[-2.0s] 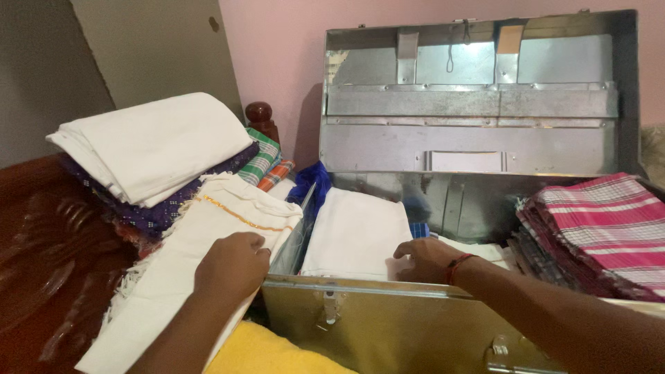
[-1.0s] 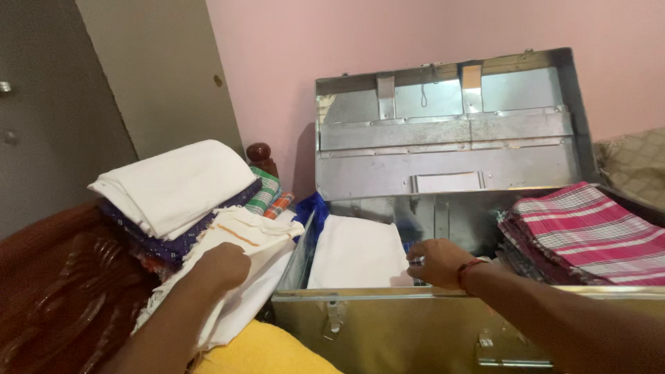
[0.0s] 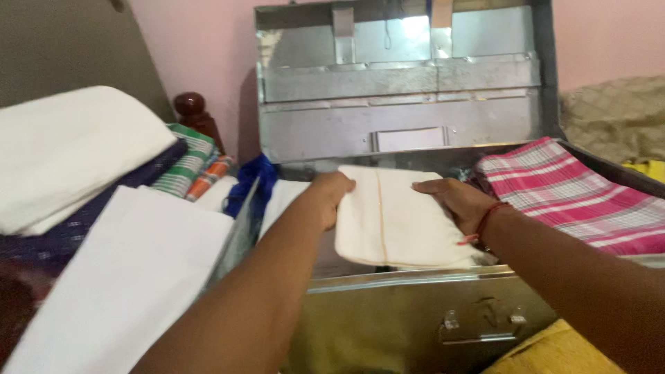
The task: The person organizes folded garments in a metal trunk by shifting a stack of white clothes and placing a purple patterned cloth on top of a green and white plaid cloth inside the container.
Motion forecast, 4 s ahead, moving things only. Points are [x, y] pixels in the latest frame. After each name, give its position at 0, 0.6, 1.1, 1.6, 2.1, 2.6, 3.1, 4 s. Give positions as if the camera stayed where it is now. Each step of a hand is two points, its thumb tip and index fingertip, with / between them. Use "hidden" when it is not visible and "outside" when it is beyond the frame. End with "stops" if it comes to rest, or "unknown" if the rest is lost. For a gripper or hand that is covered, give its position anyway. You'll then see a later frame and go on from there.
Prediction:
cream fringed cloth with gold border: [400, 220] [442, 254] [439, 255] [434, 259] [439, 266] [439, 269] [442, 270] [435, 266]
left hand: [354, 181]/[357, 183] [423, 263]/[412, 279] [434, 286]/[418, 291] [404, 250]/[393, 242] [382, 257]/[350, 214] [385, 268]/[353, 221] [376, 270]/[353, 220] [381, 269]/[354, 220]
right hand: [422, 182]/[413, 194] [478, 258]/[465, 253] [485, 284]/[474, 268] [450, 280]/[443, 261] [401, 264]/[388, 253] [395, 281]/[395, 279] [396, 270]/[407, 273] [401, 267]/[398, 251]

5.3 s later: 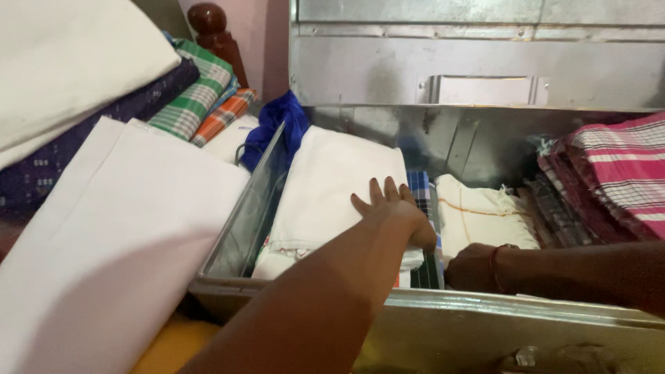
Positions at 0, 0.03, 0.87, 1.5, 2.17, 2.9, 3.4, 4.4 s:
cream fringed cloth with gold border: [488, 234] [488, 234] [495, 254] [495, 259] stops
left hand: [428, 249]/[403, 186] [429, 250]/[403, 186] [429, 253]/[402, 186] [434, 247]/[401, 185] [438, 247]/[400, 187] [419, 224]/[403, 180] stops
right hand: [456, 295]/[463, 290] [459, 294]/[466, 291] [455, 245]/[440, 238] [442, 201]/[444, 182] [439, 209]/[439, 174] [466, 318]/[458, 302] [480, 314]/[460, 311] [456, 260]/[449, 259]

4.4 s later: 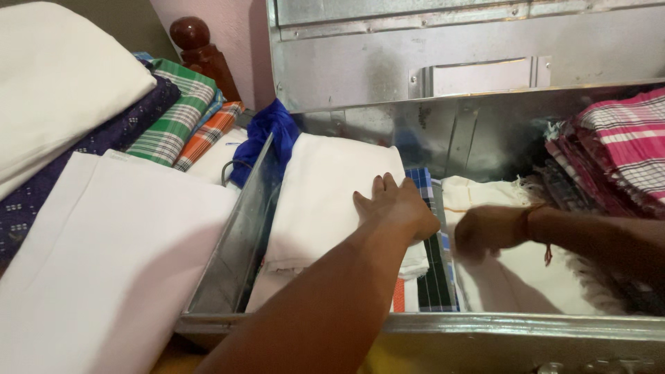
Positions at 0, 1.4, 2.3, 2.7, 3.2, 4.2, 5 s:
cream fringed cloth with gold border: [511, 255] [516, 257] [522, 262] [523, 263] [524, 268] [522, 263] [515, 261]
left hand: [422, 224]/[404, 182] [449, 245]/[438, 194] [442, 242]/[439, 192] [438, 239]/[436, 193] [438, 239]/[435, 197] [432, 237]/[434, 197] [431, 216]/[423, 169]
right hand: [465, 259]/[459, 257] [455, 234]/[442, 208] [483, 224]/[484, 187] [469, 219]/[463, 186] [473, 211]/[472, 182] [471, 202]/[477, 178] [462, 280]/[452, 213]

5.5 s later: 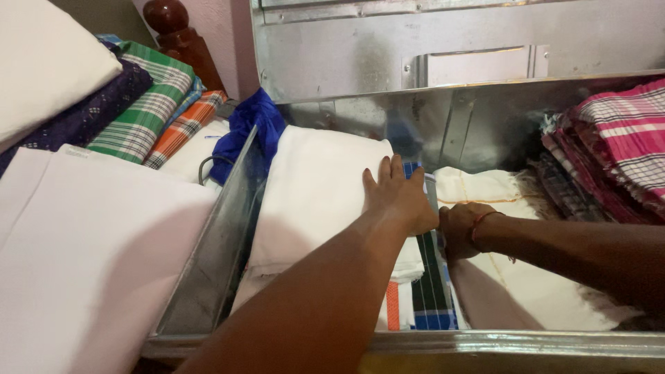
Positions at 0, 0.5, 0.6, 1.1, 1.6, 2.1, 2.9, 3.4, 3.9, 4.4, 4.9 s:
cream fringed cloth with gold border: [514, 262] [513, 268] [511, 267] [514, 263] [504, 260] [506, 258] [502, 261] [503, 258] [505, 256] [509, 248] [509, 248]
left hand: [431, 216]/[417, 167] [431, 221]/[415, 167] [430, 221]/[415, 170] [420, 217]/[414, 171] [420, 214]/[414, 171] [424, 221]/[414, 173] [393, 179]/[363, 153] [395, 178]/[365, 153] [394, 180]/[364, 154] [412, 201]/[379, 167] [390, 259]/[367, 234]
right hand: [446, 262]/[449, 227] [447, 265]/[477, 250] [444, 266]/[469, 254] [441, 258]/[463, 268] [445, 247]/[447, 214] [434, 246]/[426, 204] [447, 234]/[445, 194] [442, 234]/[421, 199] [467, 227]/[476, 189] [467, 269]/[460, 235] [451, 277]/[458, 269]

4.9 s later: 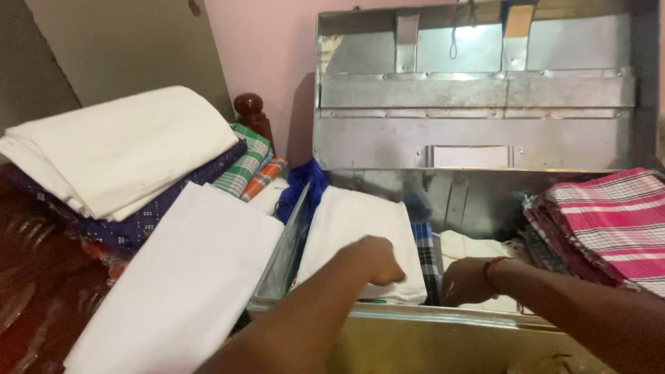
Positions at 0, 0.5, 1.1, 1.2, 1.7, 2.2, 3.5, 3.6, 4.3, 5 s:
plain bright white folded cloth: [179, 283] [179, 283] [179, 283] [173, 283] [207, 246] [371, 200] [351, 251] [349, 249] [345, 257] [347, 247]
left hand: [401, 280]/[384, 265] [275, 277]/[240, 238] [230, 328]/[228, 273] [230, 321]/[223, 270] [205, 218]/[203, 199] [337, 175]/[343, 182] [347, 231]/[331, 206] [344, 225]/[338, 212] [347, 224]/[336, 200] [354, 288]/[338, 242]
right hand: [450, 305]/[456, 303] [447, 297]/[448, 294] [447, 303]/[451, 300] [448, 301]/[451, 299] [448, 301]/[447, 301] [452, 152]/[408, 189] [364, 248]/[389, 223] [363, 247]/[379, 212] [340, 246]/[354, 211] [349, 308]/[351, 247]

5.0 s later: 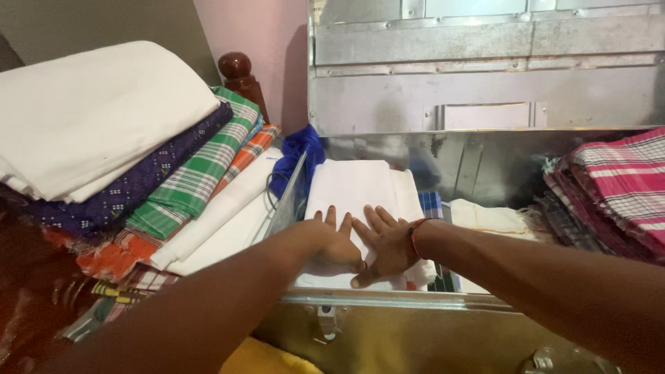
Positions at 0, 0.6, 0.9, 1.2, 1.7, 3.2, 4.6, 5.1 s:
left hand: [360, 266]/[341, 216] [360, 212]/[346, 183] [347, 188]/[341, 167] [349, 191]/[345, 166] [348, 198]/[335, 172] [358, 183]/[348, 166] [352, 261]/[341, 238] [344, 249]/[338, 239]
right hand: [355, 288]/[356, 221] [378, 214]/[392, 186] [372, 200]/[385, 175] [360, 202]/[376, 171] [342, 229]/[353, 192] [346, 276]/[352, 209] [358, 265]/[346, 217] [359, 272]/[342, 217]

